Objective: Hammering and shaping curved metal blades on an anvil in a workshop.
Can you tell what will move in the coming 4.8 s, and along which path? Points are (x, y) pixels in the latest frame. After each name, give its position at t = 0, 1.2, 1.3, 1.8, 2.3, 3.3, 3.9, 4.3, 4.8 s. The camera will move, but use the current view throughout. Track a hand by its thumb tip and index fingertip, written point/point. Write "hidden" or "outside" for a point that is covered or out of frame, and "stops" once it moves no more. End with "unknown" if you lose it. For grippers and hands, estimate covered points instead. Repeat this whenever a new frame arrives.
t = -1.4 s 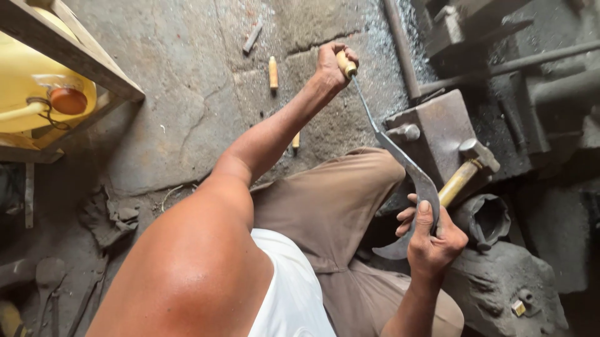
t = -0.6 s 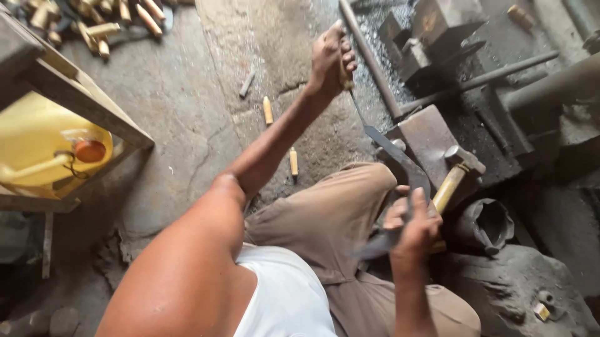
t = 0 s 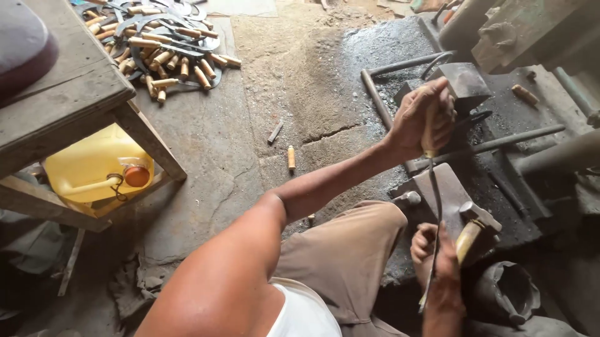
curved sickle with wooden handle: (436, 192) (449, 224) (453, 227) (452, 236) (457, 236) (422, 255) (452, 247) (453, 247) (463, 226)
hammer with yellow handle: (471, 234) (467, 288) (474, 291) (477, 285) (478, 279) outside outside (496, 289) (458, 289)
left hand: (435, 82)/(445, 105) (468, 236)/(450, 233) (470, 239)/(454, 236) (467, 242)/(460, 244) (469, 243)/(458, 242) (477, 251)/(462, 250) (455, 253)/(446, 246) (456, 254)/(444, 247) (481, 240)/(466, 238)
right hand: (445, 222)/(433, 227) (483, 263)/(478, 264) (480, 263)/(486, 269) (465, 260)/(478, 261) (481, 258)/(501, 262) (452, 322)/(464, 321) outside (506, 278)/(486, 280) (483, 274)/(462, 281)

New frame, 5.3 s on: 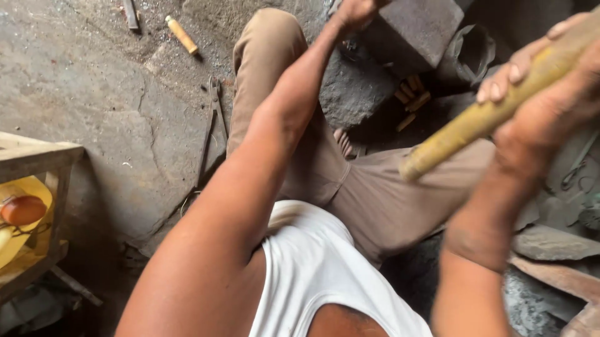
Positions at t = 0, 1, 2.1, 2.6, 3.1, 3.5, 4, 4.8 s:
curved sickle with wooden handle: (375, 9) (370, 11) (361, 15) (330, 72) (331, 102) (321, 123) (329, 112) (327, 107)
hammer with yellow handle: (525, 89) outside (414, 64) (411, 82) (446, 93) (409, 96) (404, 98) (394, 92)
left hand: outside/(380, 5) (388, 17)/(377, 20) (365, 19)/(355, 5) (367, 8)/(365, 14) (370, 53)/(363, 71) (365, 69)/(357, 79) (372, 55)/(363, 76) (368, 48)/(361, 62)
right hand: outside/(542, 65) outside (417, 37)/(408, 56) (406, 57)/(403, 80) (487, 35)/(459, 58) (412, 53)/(406, 73) (409, 64)/(400, 85) (391, 70)/(392, 90)

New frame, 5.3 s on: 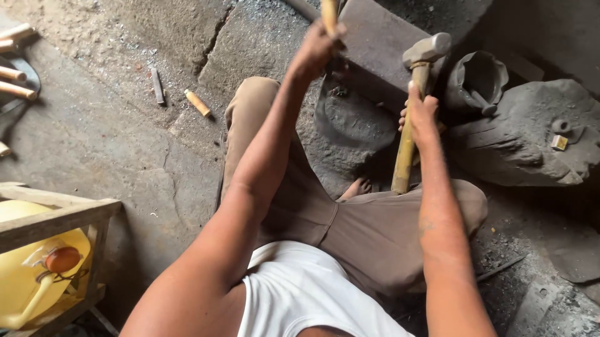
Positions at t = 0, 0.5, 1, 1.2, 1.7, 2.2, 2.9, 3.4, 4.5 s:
curved sickle with wooden handle: (332, 51) (346, 39) (345, 46) (353, 46) (389, 81) (393, 91) (382, 99) (381, 119) (357, 77)
hammer with yellow handle: (414, 105) (415, 89) (395, 90) (411, 96) (419, 97) (439, 85) (401, 95) (402, 96) (409, 93)
left hand: (345, 33)/(342, 37) (324, 21)/(308, 18) (323, 26)/(308, 22) (325, 35)/(312, 27) (368, 119)/(365, 106) (375, 107)/(375, 123) (368, 107)/(370, 129) (372, 116)/(366, 135) (350, 92)/(349, 112)
right hand: (411, 81)/(410, 103) (428, 60)/(414, 83) (393, 66)/(394, 81) (408, 73)/(410, 89) (426, 68)/(417, 91) (458, 57)/(443, 69) (404, 58)/(404, 76) (406, 56)/(402, 76) (405, 69)/(404, 89)

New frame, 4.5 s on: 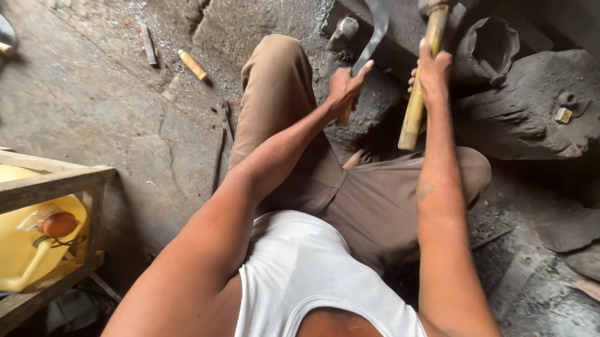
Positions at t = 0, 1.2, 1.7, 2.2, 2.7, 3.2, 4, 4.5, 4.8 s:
curved sickle with wooden handle: (370, 47) (383, 42) (375, 33) (363, 28) (360, 19) (405, 47) (396, 29) (386, 11) (400, 15)
hammer with yellow handle: (426, 66) (413, 68) (425, 60) (441, 54) (443, 59) (468, 59) (429, 61) (423, 73) (423, 73)
left hand: (363, 63)/(360, 86) (386, 60)/(374, 84) (381, 60)/(372, 83) (373, 54)/(367, 80) (365, 45)/(363, 72) (384, 63)/(381, 86) (383, 49)/(380, 65) (362, 41)/(365, 42) outside
right hand: (423, 38)/(421, 61) (399, 65)/(410, 65) (413, 58)/(422, 56) (426, 46)/(437, 47) (425, 59)/(432, 58) (453, 36)/(470, 37) (409, 56)/(421, 60) (352, 67)/(357, 75) (362, 52)/(371, 66)

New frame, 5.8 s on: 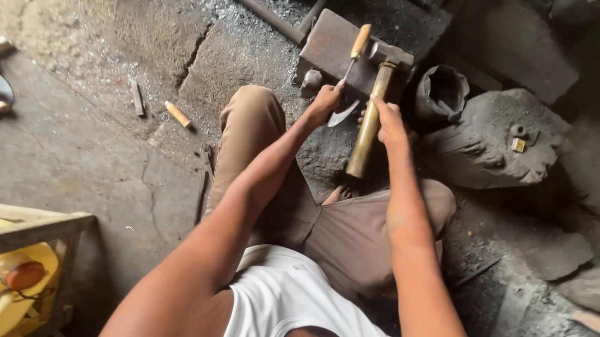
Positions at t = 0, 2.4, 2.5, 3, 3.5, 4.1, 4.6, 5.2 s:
hammer with yellow handle: (377, 103) (332, 103) stops
wooden handle with metal ferrule: (178, 114) (178, 114) (178, 114) (178, 114) (178, 114) hidden hidden (178, 79)
wooden handle with metal ferrule: hidden (224, 147) (224, 147) (224, 147) (224, 147) (224, 147) (221, 148) (228, 100)
left hand: (343, 78)/(342, 98) (132, 145)/(135, 149) (164, 170)/(173, 175) outside (112, 137)/(161, 163) (179, 107)/(173, 113) (226, 145)/(210, 141) (246, 101)/(237, 76)
right hand: (371, 98)/(369, 104) (347, 91)/(353, 94) (351, 91)/(357, 93) (372, 97)/(376, 99) (365, 109)/(369, 111) (406, 122)/(404, 131) (412, 134)/(407, 139) (270, 137)/(300, 87)

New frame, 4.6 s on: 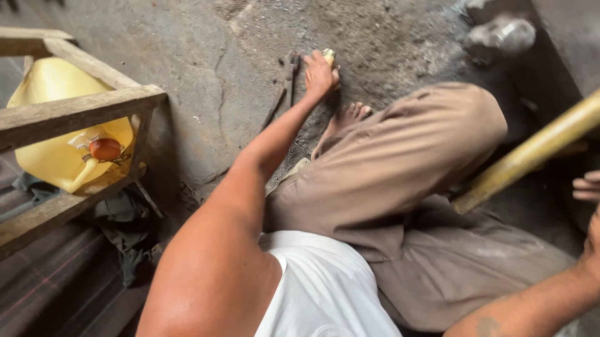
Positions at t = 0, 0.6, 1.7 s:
wooden handle with metal ferrule: (329, 60) (414, 176) hidden
left hand: (337, 59)/(320, 45) (435, 161)/(452, 125) (481, 292)/(510, 293)
right hand: outside/(592, 185) (434, 218)/(559, 212) (541, 285)/(560, 289)

